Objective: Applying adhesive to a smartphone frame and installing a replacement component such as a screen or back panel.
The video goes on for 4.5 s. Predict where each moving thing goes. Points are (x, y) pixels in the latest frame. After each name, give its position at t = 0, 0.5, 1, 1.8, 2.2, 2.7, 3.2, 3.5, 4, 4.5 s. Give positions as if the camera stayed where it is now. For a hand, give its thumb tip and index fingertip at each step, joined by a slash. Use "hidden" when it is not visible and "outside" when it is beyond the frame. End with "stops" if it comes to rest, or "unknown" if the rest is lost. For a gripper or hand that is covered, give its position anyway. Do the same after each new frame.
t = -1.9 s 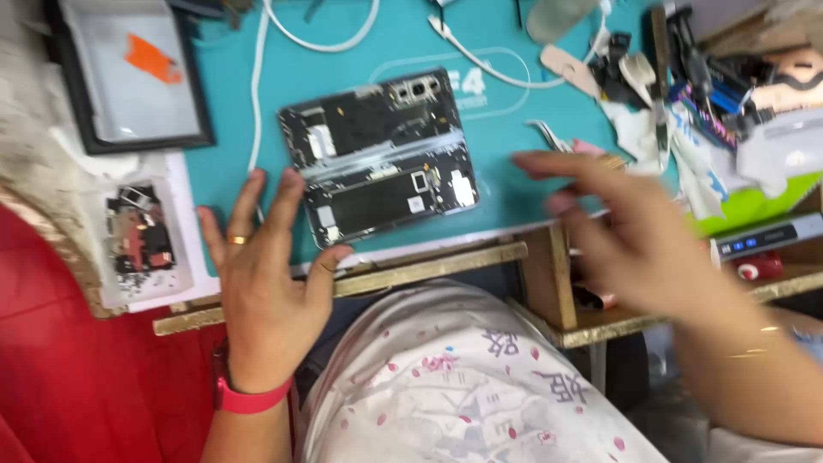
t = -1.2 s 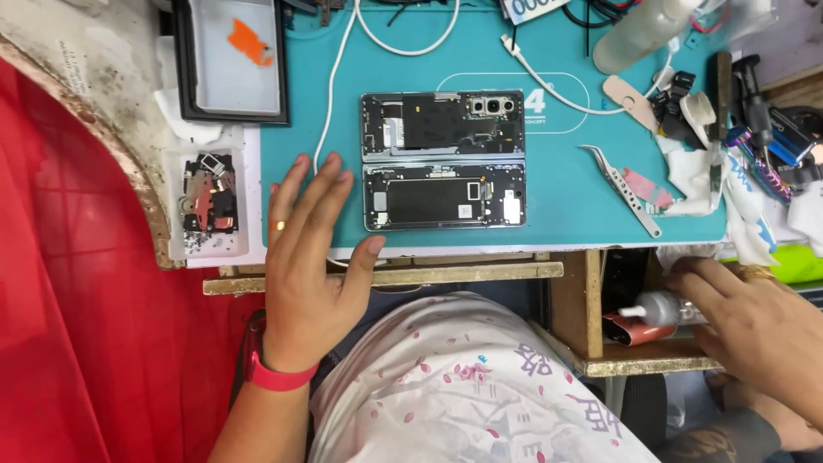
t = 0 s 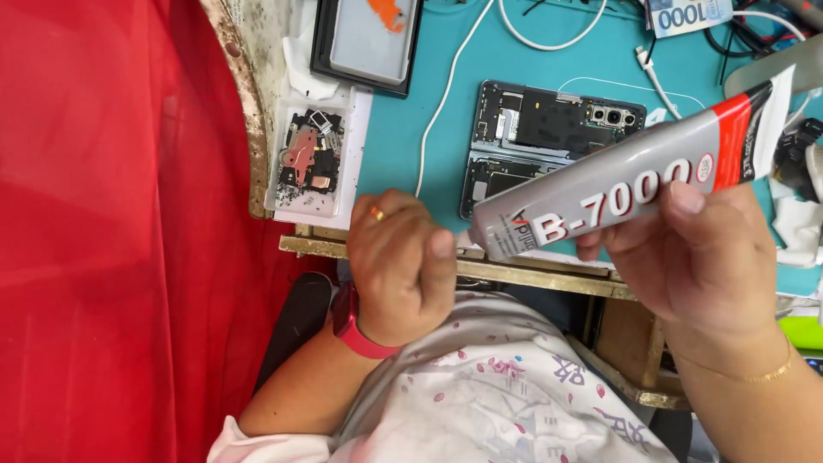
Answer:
gray B-7000 glue tube: (630, 177) (628, 167) (595, 142) (589, 152) (592, 145) (598, 142) (602, 139) (604, 136) (609, 131) (610, 132)
small white glue cap with pin: (459, 240) (459, 208) (432, 240) (443, 237) stops
left hand: (439, 235)/(421, 264) (467, 235)/(462, 203) (430, 244)/(421, 240) (435, 235)/(429, 236) (436, 240)/(429, 236) (436, 232)/(428, 235) stops
right hand: (673, 203)/(614, 239) (634, 168)/(594, 143) (566, 136)/(534, 141) (557, 153)/(529, 155) (562, 145)/(536, 143) (564, 142)/(548, 135) (567, 139)/(555, 132) (570, 134)/(560, 126) (575, 125)/(566, 119) (576, 125)/(562, 124)

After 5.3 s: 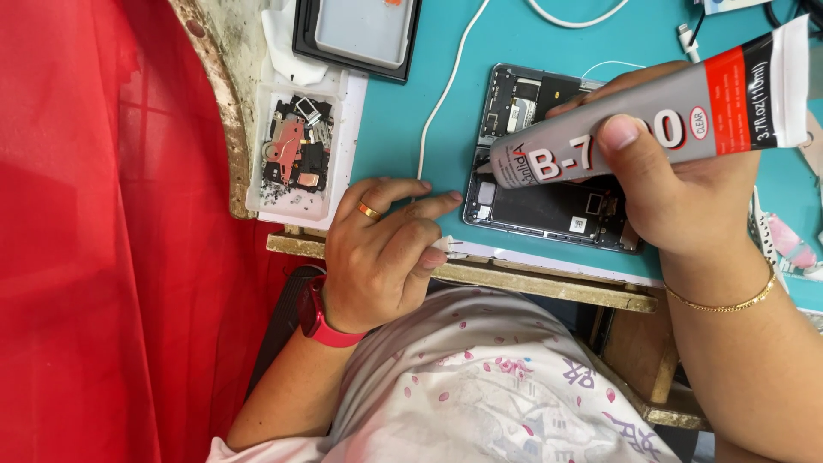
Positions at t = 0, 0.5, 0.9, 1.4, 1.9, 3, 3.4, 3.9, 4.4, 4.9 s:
gray B-7000 glue tube: (647, 126) (656, 118) (658, 115) (659, 120) (673, 126) (741, 155) (695, 132) (714, 133) (770, 151) (820, 167)
right hand: (605, 118)/(600, 101) (617, 103)/(598, 104) (619, 101)/(597, 104) (625, 113)/(624, 85) (640, 123)/(630, 96) (715, 139)/(681, 133) (658, 118)/(634, 108) (680, 120)/(673, 102) (735, 135)/(706, 126) (793, 152)/(802, 131)

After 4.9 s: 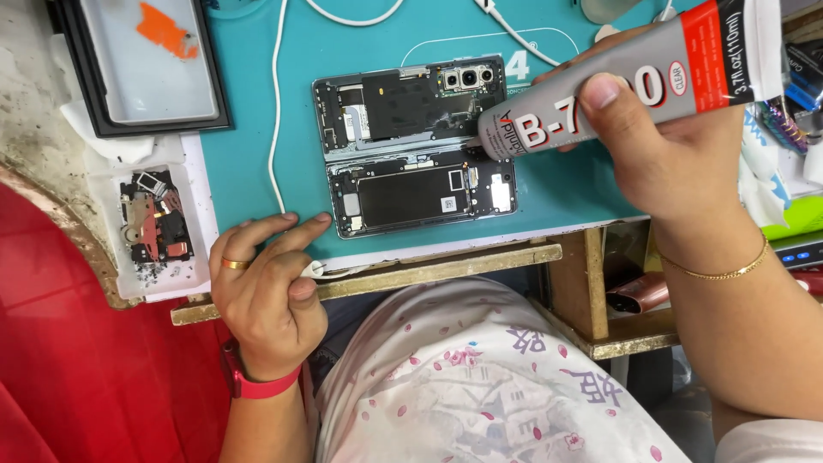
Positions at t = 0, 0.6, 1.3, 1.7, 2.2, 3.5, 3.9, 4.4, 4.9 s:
gray B-7000 glue tube: (630, 87) (688, 89) (694, 95) (671, 84) (582, 83) (466, 175) (468, 174) (470, 171) (509, 165)
left hand: (297, 284)/(307, 278) (301, 286)/(307, 278) (302, 286)/(310, 277) (295, 285)/(308, 279) (295, 286)/(310, 276) (288, 298)/(307, 275) stops
right hand: (600, 82)/(607, 58) (651, 77)/(652, 83) (653, 82)/(650, 71) (632, 72)/(644, 52) (540, 71)/(544, 89) (427, 180)/(420, 165) (430, 182)/(423, 164) (425, 178)/(414, 176) (465, 169)/(453, 182)

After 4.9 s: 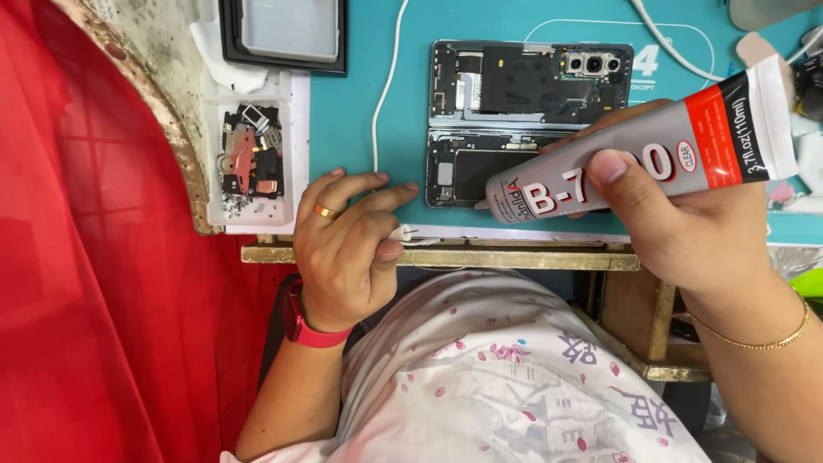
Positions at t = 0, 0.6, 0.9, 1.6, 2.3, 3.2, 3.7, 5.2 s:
gray B-7000 glue tube: (639, 157) (690, 161) (734, 167) (724, 194) (765, 173) (774, 176) (790, 171) outside
right hand: (593, 153)/(564, 167) (655, 157)/(625, 164) (689, 158)/(654, 169) (708, 185)/(688, 191) (735, 159)/(719, 156) (741, 158)/(734, 158) (767, 147)/(798, 154) (786, 137)/(760, 163)

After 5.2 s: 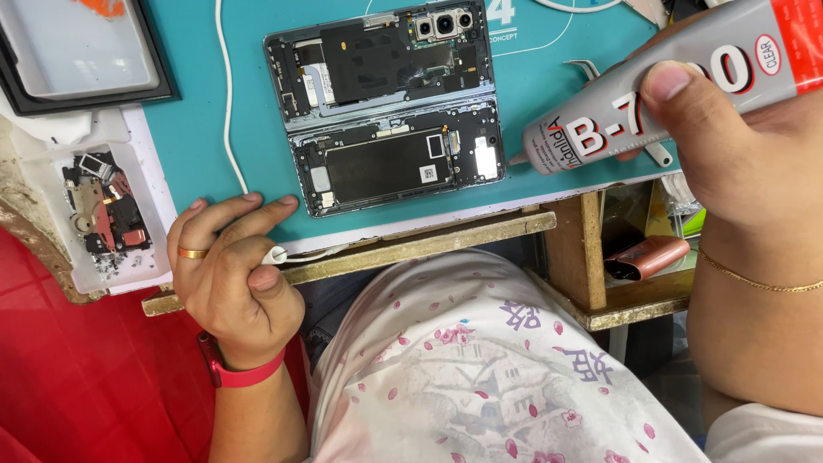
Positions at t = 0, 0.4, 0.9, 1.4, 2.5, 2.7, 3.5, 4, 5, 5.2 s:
gray B-7000 glue tube: (697, 85) (692, 95) (616, 103) (506, 111) (456, 113) (470, 128) (591, 27) (412, 3) outside outside
small white glue cap with pin: (274, 256) (274, 257) (269, 256) (269, 258) (275, 256) (271, 261) (247, 240) (255, 234) stops
left hand: (257, 275)/(271, 260) (258, 275)/(273, 259) (246, 280)/(271, 261) (239, 278)/(271, 260) (249, 282)/(276, 263) (256, 279)/(271, 262) (222, 266)/(257, 244) (227, 246)/(257, 238) (227, 253)/(260, 242) (222, 254)/(260, 241)
right hand: (648, 68)/(636, 99) (659, 81)/(655, 71) (588, 92)/(589, 100) (458, 112)/(457, 134) (411, 128)/(408, 127) (425, 140)/(415, 157) (561, 16)/outside outside/(377, 53) outside/(380, 36) outside/(381, 31)

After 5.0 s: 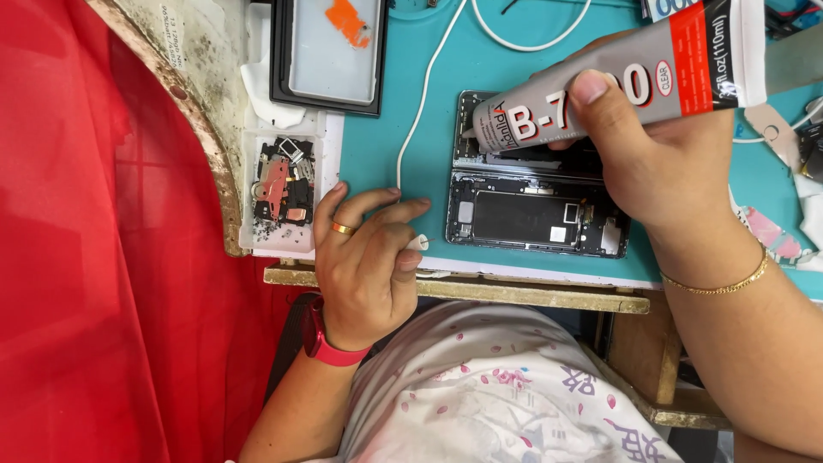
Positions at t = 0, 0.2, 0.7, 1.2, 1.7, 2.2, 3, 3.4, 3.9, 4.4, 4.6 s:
gray B-7000 glue tube: (617, 87) (617, 86) (620, 83) (622, 79) (624, 54) (625, 49) (653, 48) (655, 41) (672, 44) (667, 49) (691, 49)
right hand: (582, 73)/(567, 116) (580, 73)/(574, 114) (582, 68)/(567, 119) (582, 65)/(569, 113) (581, 38)/(578, 80) (581, 32)/(578, 70) (619, 27)/(622, 58) (620, 21)/(636, 41) (643, 21)/(666, 39) (636, 27)/(648, 37) (658, 17)/(670, 28)

